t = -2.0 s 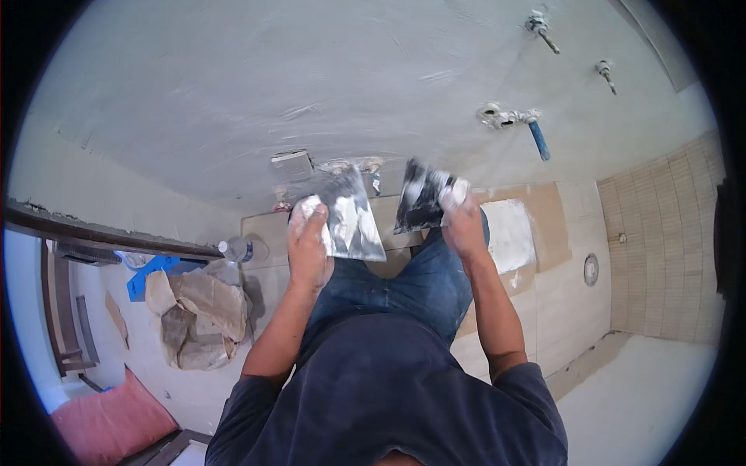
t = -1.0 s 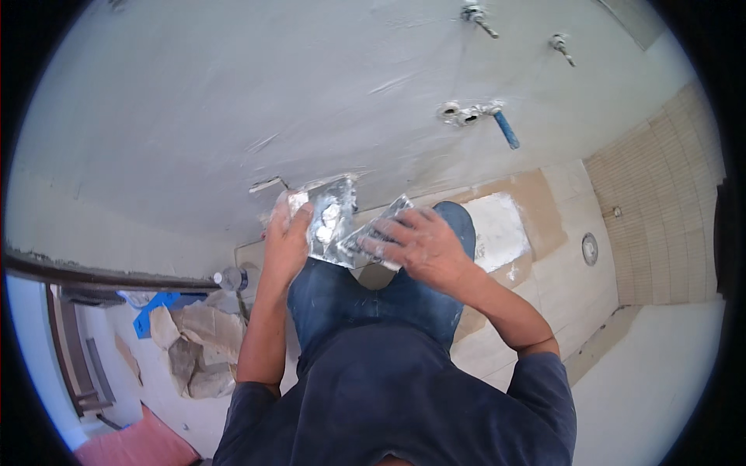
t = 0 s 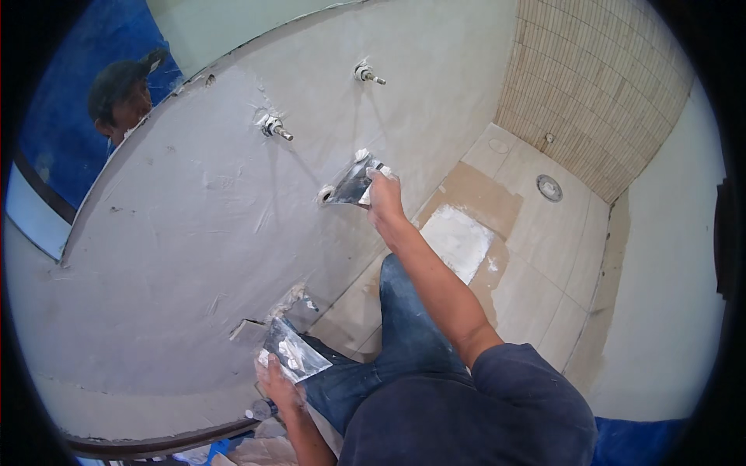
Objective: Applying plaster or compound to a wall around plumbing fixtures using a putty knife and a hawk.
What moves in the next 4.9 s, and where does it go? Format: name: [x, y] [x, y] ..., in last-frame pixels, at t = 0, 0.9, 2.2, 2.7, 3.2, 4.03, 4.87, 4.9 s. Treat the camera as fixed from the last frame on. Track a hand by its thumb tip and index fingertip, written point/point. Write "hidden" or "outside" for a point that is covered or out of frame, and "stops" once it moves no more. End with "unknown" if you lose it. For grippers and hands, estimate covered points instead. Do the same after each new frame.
wide steel putty knife loaded with plaster: [293, 352] [302, 353] [307, 353] stops
dark steel putty knife: [357, 184] [353, 177] [364, 162] [340, 134] [364, 152] [371, 147] [356, 107] [343, 117]
left hand: [271, 354]/[263, 343] [280, 353]/[271, 342] [286, 353]/[278, 341] unknown
right hand: [368, 167]/[363, 163] [354, 165]/[352, 161] [369, 154]/[364, 152] [345, 144]/[355, 137] [376, 129]/[368, 130] [379, 128]/[373, 129] [351, 125]/[361, 106] [343, 135]/[351, 115]

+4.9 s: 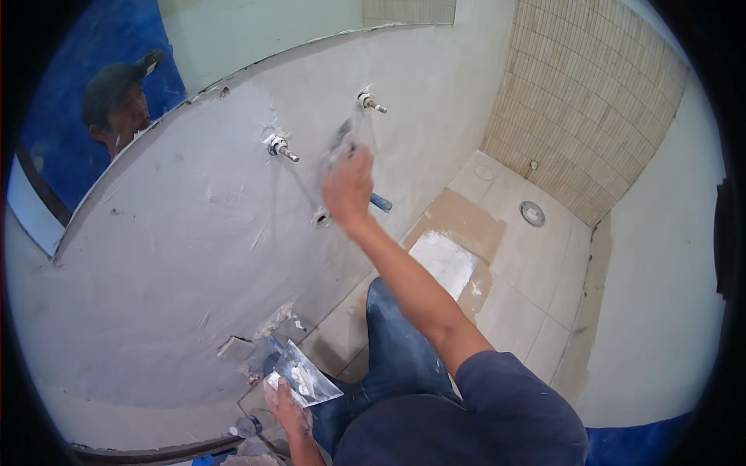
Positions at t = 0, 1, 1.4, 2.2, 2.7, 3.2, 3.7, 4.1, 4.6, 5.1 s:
wide steel putty knife loaded with plaster: [302, 376] [299, 378] [301, 378] [300, 378] [300, 378] [302, 377] [302, 377] [302, 377] [302, 344] [287, 340]
dark steel putty knife: [343, 141] [371, 134] [338, 157] [367, 163] [344, 157] [334, 162] [364, 153] [317, 197] [344, 307] [337, 320]
left hand: [280, 376]/[275, 366] [277, 379]/[274, 371] [281, 379]/[276, 370] [280, 379]/[275, 369] [280, 379]/[276, 369] [282, 378]/[277, 368] [282, 378]/[278, 367] [282, 378]/[279, 369] [277, 352]/[275, 343] [256, 338]/[253, 326]
right hand: [342, 159]/[351, 139] [378, 146]/[372, 120] [353, 166]/[342, 137] [367, 168]/[366, 141] [360, 169]/[351, 140] [345, 176]/[330, 146] [366, 164]/[356, 136] [328, 205]/[311, 182] [349, 312]/[337, 292] [363, 320]/[325, 327]

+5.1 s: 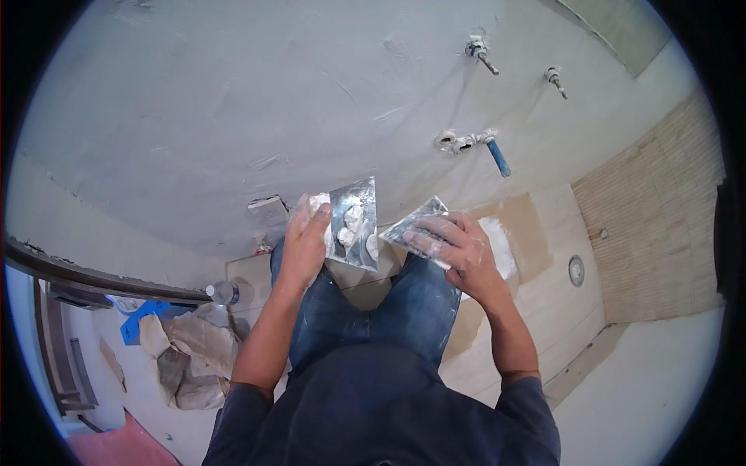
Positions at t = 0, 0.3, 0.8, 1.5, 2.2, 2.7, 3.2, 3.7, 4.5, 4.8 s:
wide steel putty knife loaded with plaster: [347, 223] [369, 220] [330, 213] [367, 243] [330, 241] [314, 248] [419, 218] [360, 185] [287, 171] [291, 172]
dark steel putty knife: [421, 231] [398, 234] [434, 241] [427, 237] [513, 194] [516, 154] [462, 247] [495, 229] [485, 151] [484, 155]
left hand: [323, 202]/[319, 191] [347, 201]/[343, 190] [307, 209]/[301, 200] [350, 215]/[350, 203] [310, 224]/[315, 216] [297, 233]/[303, 225] [408, 209]/[406, 204] [366, 153]/[371, 151] [299, 135]/[293, 136] [301, 138]/[297, 136]
right hand: [440, 247]/[411, 229] [413, 259]/[382, 244] [424, 259]/[403, 241] [444, 258]/[411, 252] [515, 202]/[512, 188] [522, 166]/[522, 150] [455, 258]/[468, 231] [498, 231]/[501, 220] [493, 148]/[500, 148] [489, 152]/[497, 152]

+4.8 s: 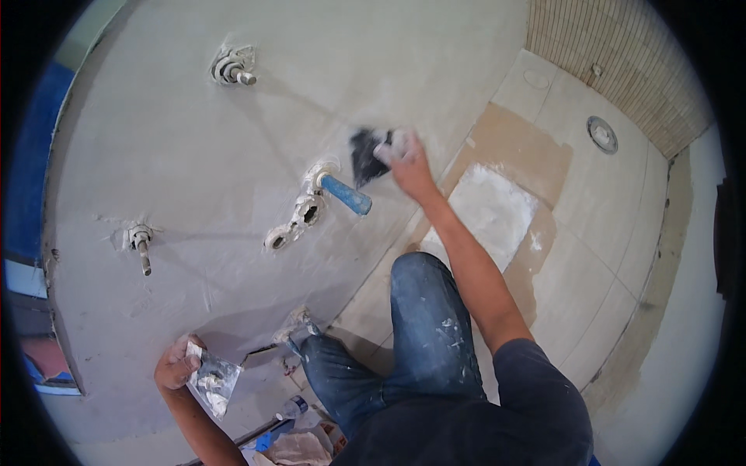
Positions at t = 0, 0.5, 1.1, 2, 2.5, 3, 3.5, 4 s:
wide steel putty knife loaded with plaster: [213, 379] [214, 377] [214, 379] [215, 377] [215, 377] [235, 360] [301, 354] [306, 362]
dark steel putty knife: [372, 155] [361, 156] [357, 159] [370, 152] [463, 228] [383, 295] [337, 344] [306, 387]
left hand: [196, 358]/[198, 346] [196, 358]/[199, 348] [197, 358]/[198, 348] [198, 357]/[198, 347] [198, 356]/[197, 345] [213, 344]/[216, 331] [271, 348]/[277, 332] [275, 354]/[281, 333]
right hand: [373, 148]/[385, 133] [367, 147]/[383, 129] [362, 145]/[377, 125] [365, 155]/[383, 135] [467, 219]/[469, 211] [409, 278]/[382, 274] [353, 349]/[338, 334] [339, 408]/[312, 409]

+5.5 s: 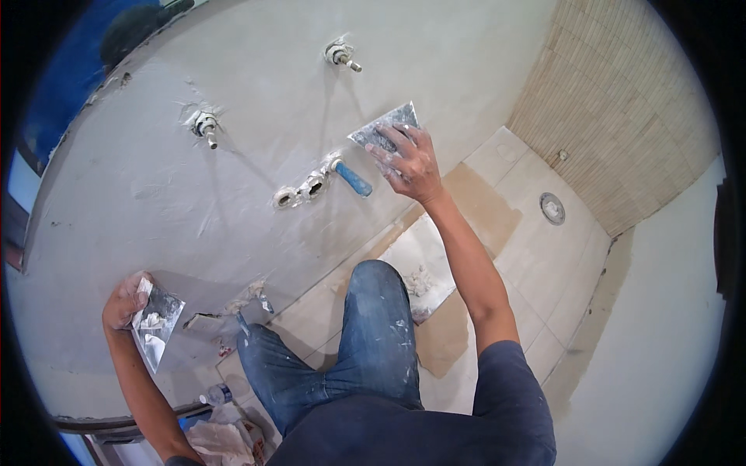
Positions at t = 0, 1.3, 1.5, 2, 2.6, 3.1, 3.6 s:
dark steel putty knife: [388, 134] [390, 153] [380, 158] [378, 120] [358, 211] [345, 203] [347, 219]
right hand: [383, 160]/[369, 146] [379, 171]/[380, 152] [364, 173]/[367, 153] [378, 151]/[364, 129] [351, 226]/[351, 206] [342, 206]/[353, 188] [360, 215]/[352, 217]

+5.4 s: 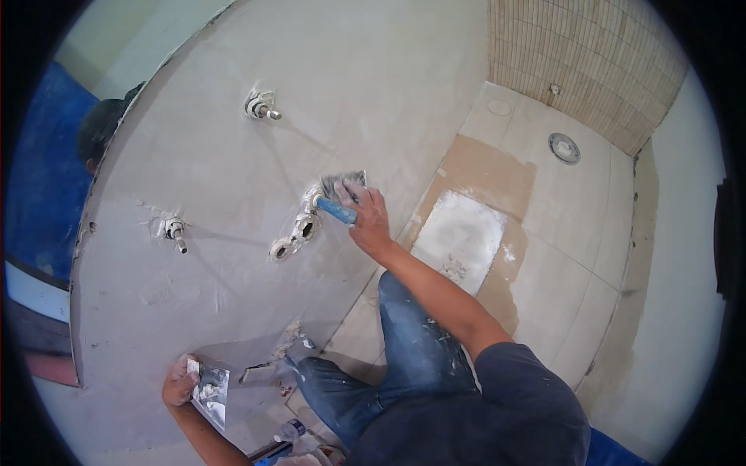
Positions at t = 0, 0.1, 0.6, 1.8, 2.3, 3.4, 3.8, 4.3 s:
dark steel putty knife: [345, 190] [364, 184] [337, 134] [346, 163] [306, 116] [329, 131] [308, 86] [361, 169]
right hand: [359, 203]/[346, 175] [373, 200]/[354, 174] [351, 147]/[325, 144] [368, 168]/[335, 161] [329, 125]/[293, 124] [343, 137]/[311, 140] [323, 94]/[290, 99] [377, 175]/[348, 173]

